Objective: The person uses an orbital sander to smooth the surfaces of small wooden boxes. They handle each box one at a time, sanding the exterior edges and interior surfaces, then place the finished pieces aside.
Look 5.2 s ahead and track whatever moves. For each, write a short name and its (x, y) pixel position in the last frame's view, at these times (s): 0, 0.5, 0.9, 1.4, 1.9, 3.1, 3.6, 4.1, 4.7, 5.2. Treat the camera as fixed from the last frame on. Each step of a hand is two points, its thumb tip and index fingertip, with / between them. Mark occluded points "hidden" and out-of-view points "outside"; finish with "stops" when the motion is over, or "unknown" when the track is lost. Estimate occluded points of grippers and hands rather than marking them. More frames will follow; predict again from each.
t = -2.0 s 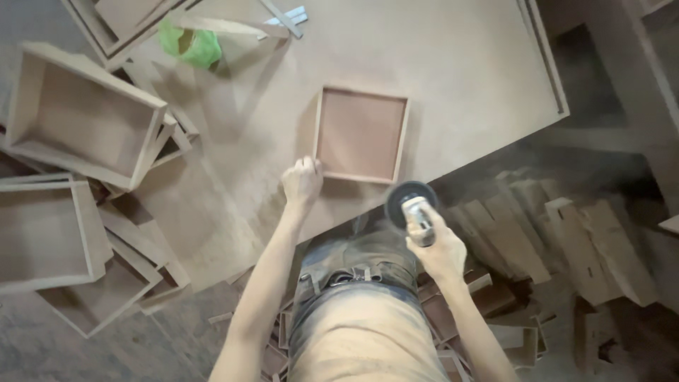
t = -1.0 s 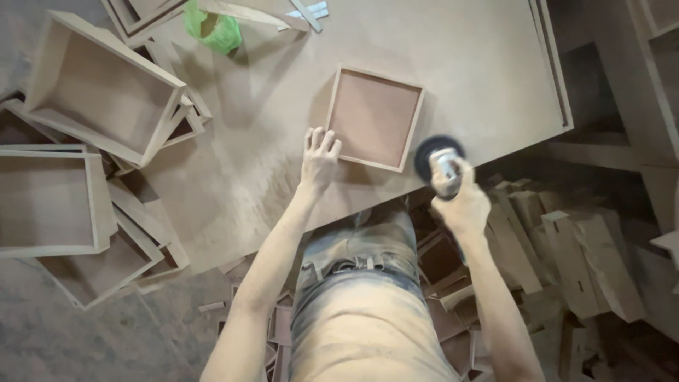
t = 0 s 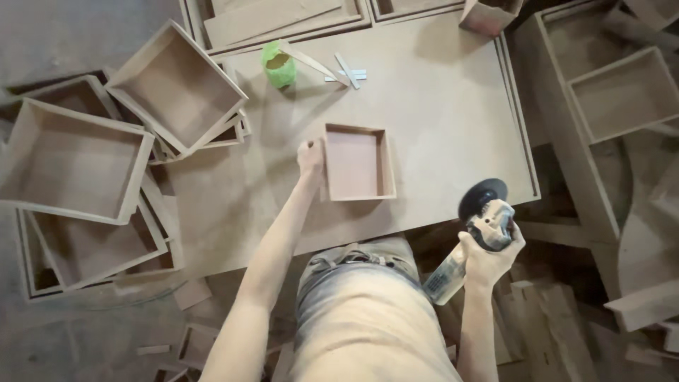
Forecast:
handheld sander with black disc: (487, 226) (479, 200) (507, 228) (519, 215) (484, 187) (462, 210) (469, 226) (413, 207) (353, 206) (342, 205)
small shallow wooden box: (359, 162) (345, 184) (377, 151) outside hidden hidden hidden hidden hidden hidden
small shallow wooden box: (76, 161) (76, 161) (76, 161) (76, 161) (76, 161) (322, 195) (335, 181) (362, 183) (372, 191) (369, 189)
left hand: (321, 137)/(320, 142) (318, 188)/(316, 188) (355, 169)/(356, 173) outside (272, 170)/(267, 169) (325, 187)/(318, 179) (298, 216)/(293, 175) (335, 194)/(329, 183) (339, 201)/(334, 193) (338, 199)/(332, 193)
right hand: (464, 230)/(512, 219) (460, 213)/(504, 197) (487, 219)/(510, 208) (497, 216)/(513, 203) (456, 190)/(469, 167) (445, 223)/(477, 202) (453, 228)/(487, 209) (398, 225)/(429, 192) (359, 229)/(351, 187) (347, 228)/(338, 188)

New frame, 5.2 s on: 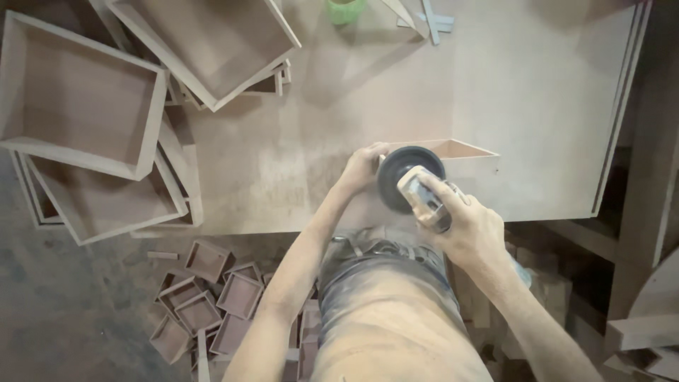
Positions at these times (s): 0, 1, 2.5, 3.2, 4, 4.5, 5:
handheld sander with black disc: (423, 194) (430, 185) (483, 178) (479, 191) (483, 197) (573, 261) (500, 238)
small shallow wooden box: (437, 164) (441, 161) (440, 154) (437, 158) (427, 162) (414, 174) (421, 172)
left hand: (393, 165)/(387, 157) (393, 170)/(390, 157) (395, 160)/(388, 152) (391, 165)/(388, 152) (390, 168)/(384, 155) (413, 176)/(423, 161) (374, 182)/(381, 148)
right hand: (422, 222)/(426, 174) (427, 213)/(437, 170) (462, 204)/(500, 158) (469, 217)/(489, 169) (472, 226)/(491, 175) (543, 267)/(600, 249) (475, 258)/(523, 219)

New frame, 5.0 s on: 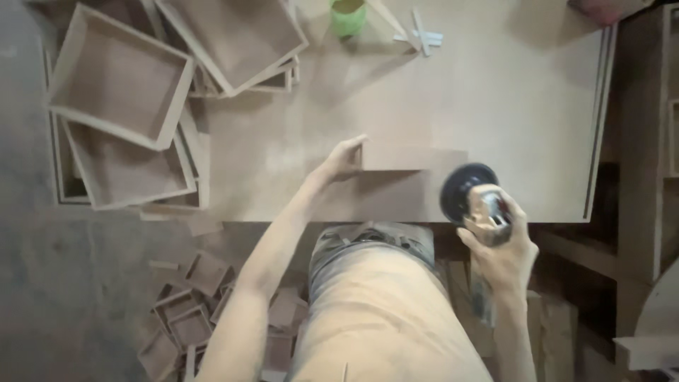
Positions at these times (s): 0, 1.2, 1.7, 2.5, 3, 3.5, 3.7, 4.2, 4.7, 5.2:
handheld sander with black disc: (482, 210) (418, 173) (563, 231) (418, 176) (455, 166) (384, 162) (421, 166) (384, 168) (418, 163) (449, 182)
left hand: (368, 172)/(376, 140) (375, 161)/(375, 146) (384, 174)/(387, 148) (369, 167)/(366, 154) (375, 166)/(368, 153) (377, 168)/(374, 148) (377, 167)/(369, 154) (372, 164)/(373, 146) (373, 168)/(366, 153) (371, 166)/(369, 158)
right hand: (459, 230)/(502, 191) (413, 190)/(422, 151) (534, 235)/(591, 219) (410, 204)/(427, 154) (442, 190)/(466, 141) (388, 189)/(382, 140) (416, 196)/(425, 142) (390, 196)/(382, 147) (412, 194)/(427, 143) (443, 205)/(456, 160)

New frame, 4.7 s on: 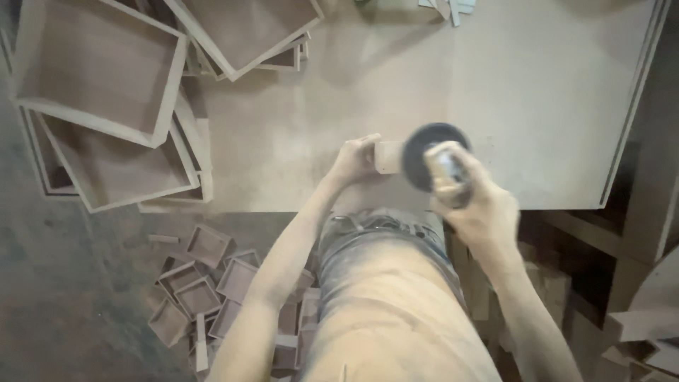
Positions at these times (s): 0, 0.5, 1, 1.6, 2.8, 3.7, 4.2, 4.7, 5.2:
handheld sander with black disc: (445, 170) (478, 192) (488, 191) (562, 254) (569, 262) (444, 188) (505, 199) (453, 192) (527, 202)
small shallow wooden box: (432, 156) (430, 156) (417, 162) (407, 134) (450, 140) (456, 176) (456, 172) (454, 176) (446, 173)
left hand: (387, 164)/(380, 147) (385, 160)/(382, 152) (383, 164)/(383, 158) (408, 184)/(406, 176) (431, 116)/(448, 90) (405, 159)/(415, 148) (407, 161)/(412, 150) (404, 157)/(410, 152) (404, 165)/(408, 150)
right hand: (435, 202)/(456, 149) (468, 215)/(489, 169) (483, 211)/(501, 171) (533, 255)/(588, 241) (537, 268)/(600, 259) (438, 219)/(450, 173) (479, 215)/(525, 181) (448, 219)/(459, 177) (502, 219)/(548, 185)

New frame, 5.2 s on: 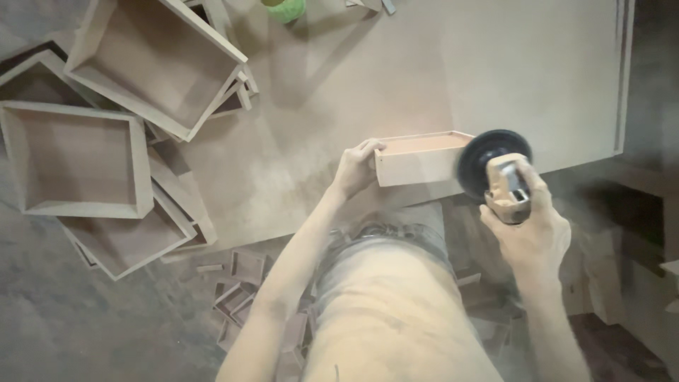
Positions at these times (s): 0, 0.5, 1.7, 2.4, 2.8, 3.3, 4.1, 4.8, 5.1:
handheld sander with black disc: (504, 184) (408, 200) (492, 192) (570, 218) (557, 239) (531, 238) (502, 181) (535, 226) (513, 197)
small shallow wooden box: (429, 159) (437, 160) (419, 163) (421, 164) (408, 163) (417, 158) (421, 155) (386, 112) (377, 111)
left hand: (383, 160)/(382, 145) (382, 159)/(386, 148) (374, 163)/(376, 149) (376, 160)/(378, 151) (405, 175)/(394, 155) (363, 178)/(367, 143) (374, 165)/(374, 154) (399, 172)/(405, 176) (359, 152)/(343, 156)
right hand: (481, 206)/(522, 161) (410, 227)/(407, 191) (468, 216)/(508, 174) (537, 229)/(600, 203) (523, 244)/(592, 228) (500, 250)/(560, 221) (489, 211)/(519, 160) (510, 237)/(561, 213) (491, 211)/(534, 179)

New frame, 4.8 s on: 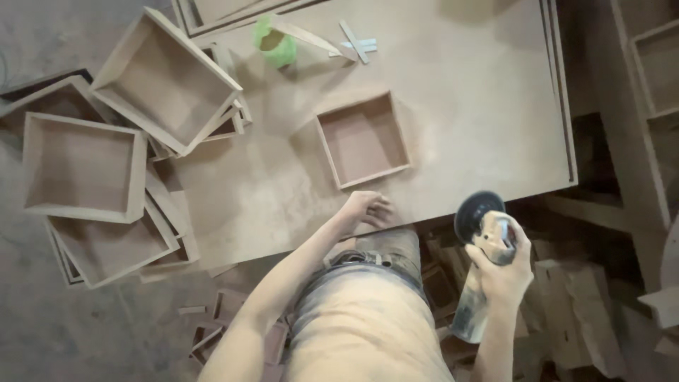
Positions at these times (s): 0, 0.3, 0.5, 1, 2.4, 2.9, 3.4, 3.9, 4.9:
handheld sander with black disc: (490, 236) (467, 208) (435, 185) (324, 137) (346, 113) (401, 120) (451, 203) (427, 202) (370, 199)
small shallow wooden box: (363, 140) (356, 141) (367, 145) (368, 142) (360, 145) (354, 144) (363, 137) (379, 148) (381, 142)
left hand: (375, 194)/(381, 198) (340, 177)/(325, 181) (352, 184)/(342, 188) (352, 188)/(347, 193) (345, 186)/(340, 196) (343, 184)/(337, 194) (343, 171)/(326, 175) (341, 129)/(337, 132) (342, 124)/(345, 126)
right hand: (469, 246)/(512, 223) (449, 220)/(484, 191) (421, 204)/(447, 168) (326, 158)/(315, 128) (344, 130)/(345, 104) (395, 141)/(404, 103) (433, 217)/(462, 190) (412, 218)/(435, 187) (366, 222)/(371, 189)

